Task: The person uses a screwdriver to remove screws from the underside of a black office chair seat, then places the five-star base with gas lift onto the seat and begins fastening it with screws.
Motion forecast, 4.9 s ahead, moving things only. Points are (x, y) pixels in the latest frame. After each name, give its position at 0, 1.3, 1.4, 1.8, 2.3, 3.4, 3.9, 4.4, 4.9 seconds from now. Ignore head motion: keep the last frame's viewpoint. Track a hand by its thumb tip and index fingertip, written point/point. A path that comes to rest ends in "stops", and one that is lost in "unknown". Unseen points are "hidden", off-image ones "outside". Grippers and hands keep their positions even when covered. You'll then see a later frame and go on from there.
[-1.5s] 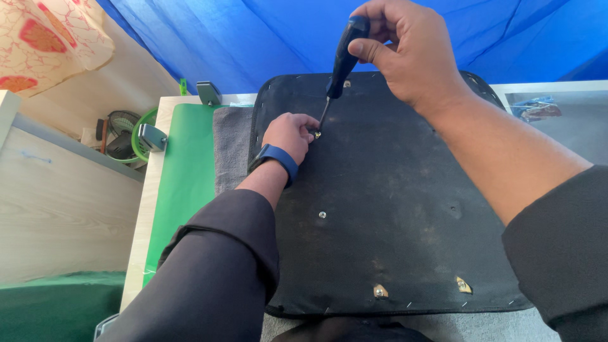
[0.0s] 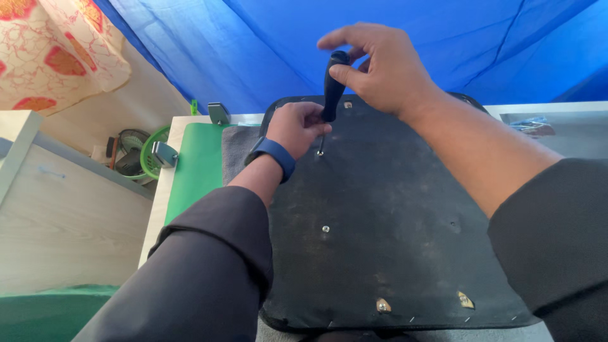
black-handled screwdriver: (332, 100) (329, 107) (329, 110) (357, 104) (390, 140) (403, 149) stops
left hand: (330, 128)/(325, 115) (335, 121)/(337, 102) (338, 131)/(328, 98) (319, 159)/(310, 149) (321, 156)/(323, 145) (320, 157)/(314, 150) (323, 157)/(311, 152) (317, 152)/(325, 150) (326, 152)/(315, 150)
right hand: (332, 73)/(322, 45) (331, 88)/(318, 54) (333, 88)/(325, 66) (381, 72)/(384, 71) (432, 122)/(428, 124) (452, 151)/(447, 153) (452, 154)/(449, 154) stops

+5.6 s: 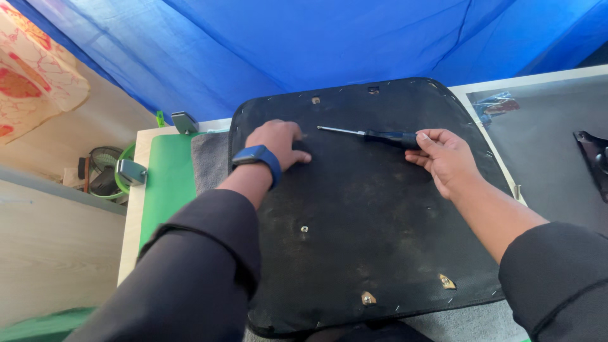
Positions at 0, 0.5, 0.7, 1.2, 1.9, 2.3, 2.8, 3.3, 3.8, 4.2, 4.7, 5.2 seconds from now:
black-handled screwdriver: (375, 136) (377, 135) (377, 137) (378, 137) (379, 135) (381, 133) (378, 133) (358, 159) (347, 176) (346, 177) (320, 179) (315, 182)
left hand: (306, 155)/(291, 142) (295, 149)/(292, 150) (296, 149)/(293, 145) (301, 151)/(289, 149) (295, 144)/(285, 148) (295, 145)/(287, 149) (294, 147)/(294, 145) (302, 147)/(289, 135) (298, 141)/(286, 139) (294, 153)/(291, 152) (301, 138)/(278, 141) (290, 151)/(293, 143)
right hand: (421, 134)/(418, 135) (422, 134)/(419, 136) (422, 136)/(419, 136) (422, 135)/(419, 136) (424, 133)/(421, 135) (429, 127)/(426, 129) (427, 123)/(423, 125) (392, 101)/(371, 121) (352, 113)/(339, 130) (354, 114)/(343, 131) (323, 136)/(314, 137) (302, 157)/(299, 147)

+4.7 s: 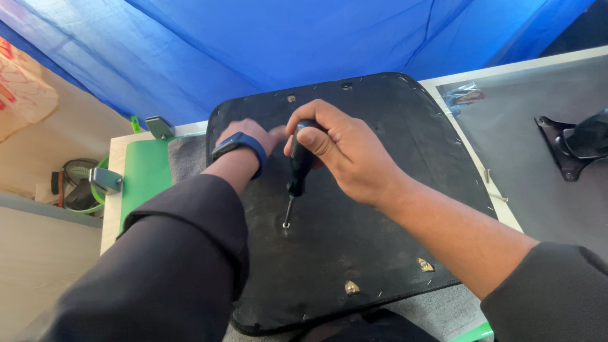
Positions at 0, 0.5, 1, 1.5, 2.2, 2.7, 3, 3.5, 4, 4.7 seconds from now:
black-handled screwdriver: (298, 175) (294, 178) (285, 187) (266, 200) (285, 201) (261, 183) (271, 178) (284, 187) (283, 184) (280, 179)
silver screw: hidden (272, 144) hidden hidden hidden hidden hidden hidden (263, 156) (263, 156)
left hand: (281, 136)/(258, 139) (270, 149)/(273, 142) (273, 142)/(269, 144) (273, 142)/(272, 144) (279, 141)/(273, 144) (266, 139)/(267, 141) (275, 138)/(281, 128) (288, 201)/(284, 161) (295, 197)/(289, 177) (301, 188)/(293, 167)
right hand: (300, 130)/(292, 132) (279, 152)/(277, 143) (266, 165)/(266, 149) (272, 210)/(264, 206) (276, 174)/(272, 160) (252, 209)/(242, 161) (279, 182)/(251, 142) (276, 176)/(251, 169) (269, 188)/(263, 158) (270, 178)/(253, 149)

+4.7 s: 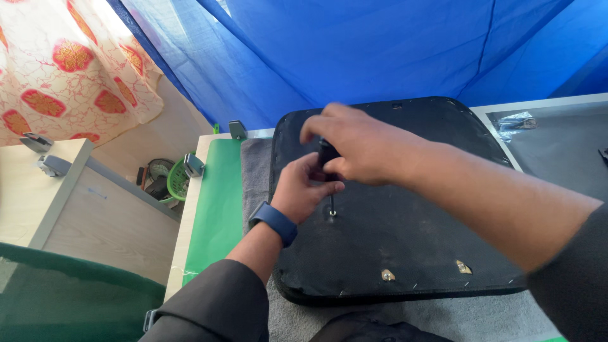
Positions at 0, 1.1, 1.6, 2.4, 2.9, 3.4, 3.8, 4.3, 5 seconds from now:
black-handled screwdriver: (330, 173) (338, 183) (340, 165) (328, 172) (329, 175) (333, 175) (329, 175) (332, 172) (334, 171)
left hand: (346, 184)/(342, 166) (350, 198)/(344, 178) (343, 213)/(339, 177) (328, 221)/(333, 211) (339, 199)/(330, 194) (336, 206)/(327, 195) (334, 206)/(327, 198) (337, 201)/(336, 194) (339, 202)/(341, 188)
right hand: (323, 169)/(311, 143) (336, 171)/(324, 144) (338, 151)/(324, 133) (323, 158)/(314, 140) (313, 167)/(312, 136) (319, 158)/(325, 150) (321, 158)/(329, 150) (325, 157)/(316, 149) (329, 168)/(322, 151)

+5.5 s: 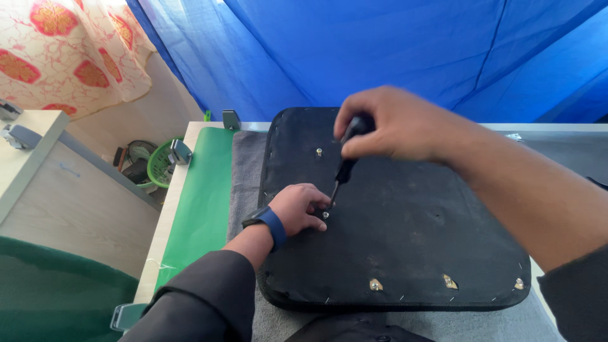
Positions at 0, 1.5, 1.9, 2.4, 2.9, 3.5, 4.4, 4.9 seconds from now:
black-handled screwdriver: (347, 163) (399, 163) (398, 165) (398, 166) (395, 167) (395, 168) stops
left hand: (322, 228)/(327, 205) (333, 225)/(320, 210) (342, 211)/(333, 208) (322, 220)/(334, 219) (325, 222)/(332, 217) (330, 232)/(342, 222) (335, 205)/(314, 213) (330, 217)/(308, 214)
right hand: (350, 154)/(341, 137) (413, 143)/(413, 138) (415, 143)/(416, 140) (417, 145)/(418, 141) (414, 145)/(415, 143) (410, 147)/(411, 146) (416, 150)/(416, 149) (417, 150)/(416, 150)

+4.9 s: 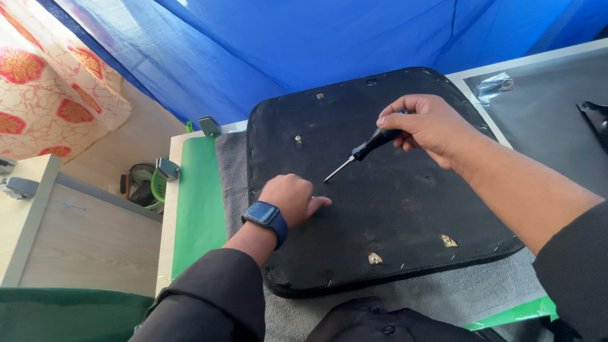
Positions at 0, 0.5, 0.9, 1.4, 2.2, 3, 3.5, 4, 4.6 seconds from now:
black-handled screwdriver: (367, 147) (368, 147) (366, 147) (371, 154) (381, 163) (376, 164) (380, 165) (380, 165) (374, 164)
left hand: (319, 205)/(297, 207) (323, 202)/(299, 199) (313, 204)/(316, 202) (314, 198)/(313, 202) (314, 204)/(314, 202) (319, 212)/(314, 191) (313, 203)/(310, 204) (311, 212)/(304, 214) (314, 204)/(316, 206)
right hand: (381, 121)/(382, 121) (382, 121)/(384, 121) (381, 121)/(383, 121) (392, 127)/(392, 131) (408, 142)/(407, 146) (404, 146)/(402, 149) (409, 145)/(405, 150) (409, 144)/(406, 148) (396, 156)/(388, 141)

